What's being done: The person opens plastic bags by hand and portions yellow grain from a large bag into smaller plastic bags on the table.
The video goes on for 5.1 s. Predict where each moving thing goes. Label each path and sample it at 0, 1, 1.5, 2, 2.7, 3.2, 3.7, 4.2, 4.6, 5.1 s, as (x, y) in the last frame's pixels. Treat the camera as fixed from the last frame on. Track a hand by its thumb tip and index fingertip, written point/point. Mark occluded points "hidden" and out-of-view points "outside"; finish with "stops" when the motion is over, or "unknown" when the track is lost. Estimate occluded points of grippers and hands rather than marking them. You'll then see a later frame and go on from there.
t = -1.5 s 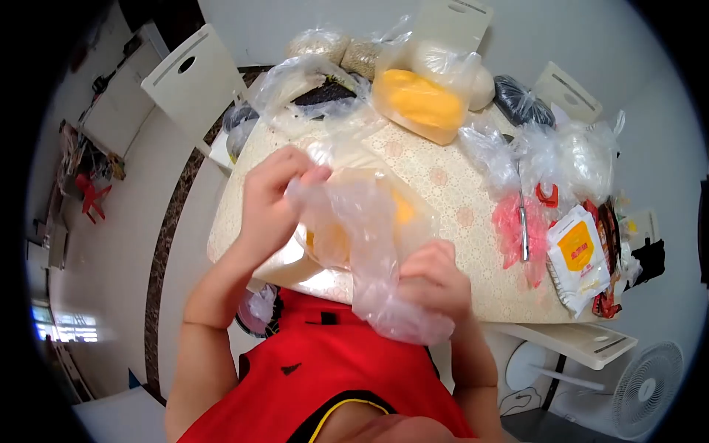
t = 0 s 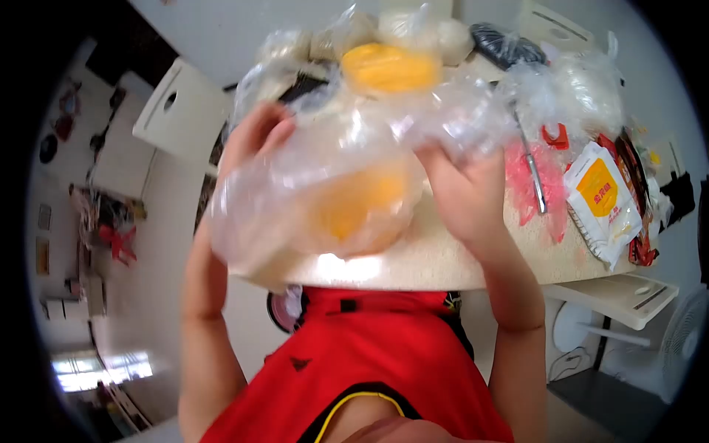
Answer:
empty clear plastic bag: (349, 155) (366, 115) (386, 95) (328, 84) (356, 85) (360, 92) (364, 99) (349, 102) (355, 94) (358, 88)
left hand: (290, 123)/(287, 129) (297, 158)/(291, 155) (244, 167)/(232, 133) (316, 197)/(307, 174) (317, 169)/(310, 149) (307, 166)/(301, 170) (306, 173)/(302, 164) (311, 195)/(302, 179) (321, 175)/(330, 167) (329, 178)/(328, 164)
right hand: (416, 134)/(411, 118) (365, 100)/(370, 72) (363, 91)/(358, 67) (320, 100)/(314, 82) (342, 106)/(341, 85) (380, 141)/(427, 100) (347, 183)/(347, 174) (354, 169)/(350, 161) (346, 175)/(344, 162) (344, 170)/(337, 154)

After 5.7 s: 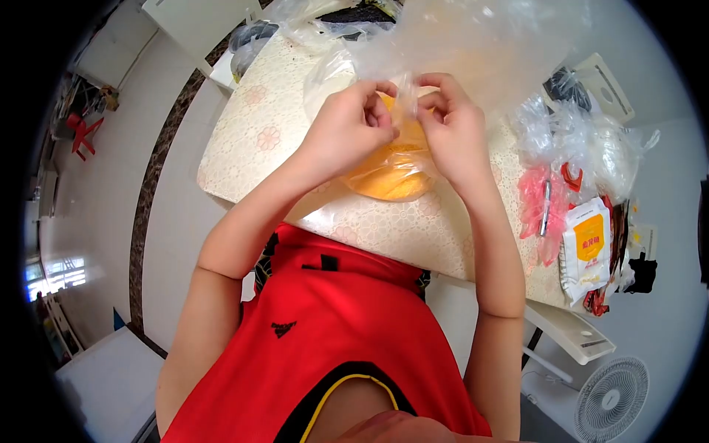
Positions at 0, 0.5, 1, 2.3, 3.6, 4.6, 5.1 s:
empty clear plastic bag: (476, 50) (477, 49) (471, 45) (413, 31) (297, 33) (395, 27) (414, 50)
open clear bag of yellow grain: (389, 158) (390, 159) (390, 160) (389, 148) (405, 156) (392, 146) (388, 150)
left hand: (394, 127)/(396, 102) (393, 122)/(392, 95) (390, 114)/(393, 91) (405, 69)/(410, 56) (345, 105)/(340, 77) (380, 78)/(392, 46) (355, 48)/(378, 56)
right hand: (414, 108)/(415, 86) (416, 109)/(415, 80) (420, 115)/(418, 82) (436, 92)/(446, 70) (433, 95)/(415, 88) (432, 108)/(427, 86) (433, 104)/(421, 86)

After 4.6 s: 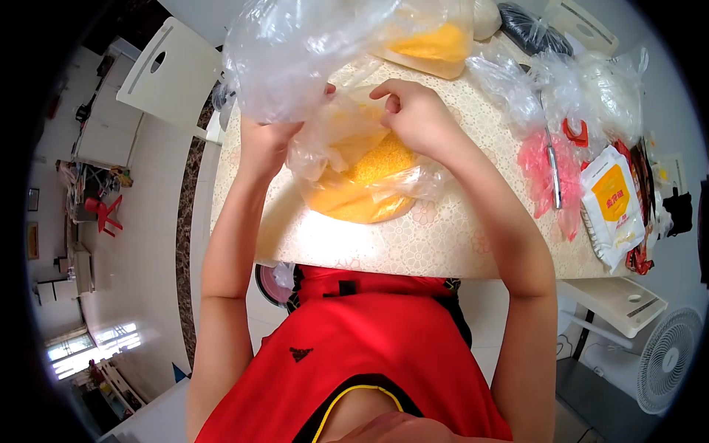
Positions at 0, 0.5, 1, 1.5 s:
empty clear plastic bag: (305, 61) (336, 72) (328, 78) (233, 157)
left hand: (309, 116)/(315, 78) (280, 98)/(307, 93) (294, 91)/(286, 54) (225, 123)/(260, 95)
right hand: (388, 117)/(378, 97) (386, 113)/(371, 99) (375, 116)/(359, 104) (380, 106)/(363, 98)

